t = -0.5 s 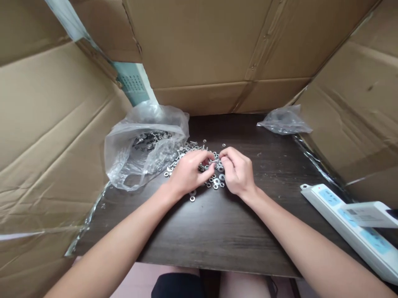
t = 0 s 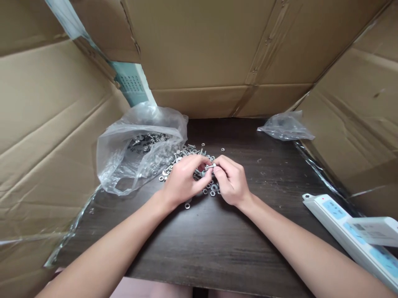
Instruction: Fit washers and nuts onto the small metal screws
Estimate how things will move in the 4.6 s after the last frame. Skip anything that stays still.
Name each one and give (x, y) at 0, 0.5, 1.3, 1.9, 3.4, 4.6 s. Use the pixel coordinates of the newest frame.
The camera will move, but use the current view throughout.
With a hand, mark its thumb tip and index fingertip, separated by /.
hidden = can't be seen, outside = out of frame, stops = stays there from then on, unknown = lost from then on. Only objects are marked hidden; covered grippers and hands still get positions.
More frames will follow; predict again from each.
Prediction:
right hand: (216, 166)/(214, 175) (212, 168)/(210, 171) (213, 167)/(212, 173) (213, 164)/(213, 173) (212, 166)/(205, 163) (212, 167)/(208, 165)

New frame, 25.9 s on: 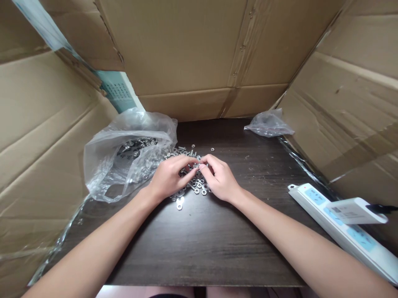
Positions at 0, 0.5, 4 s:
right hand: (201, 165)/(200, 169) (201, 166)/(199, 168) outside

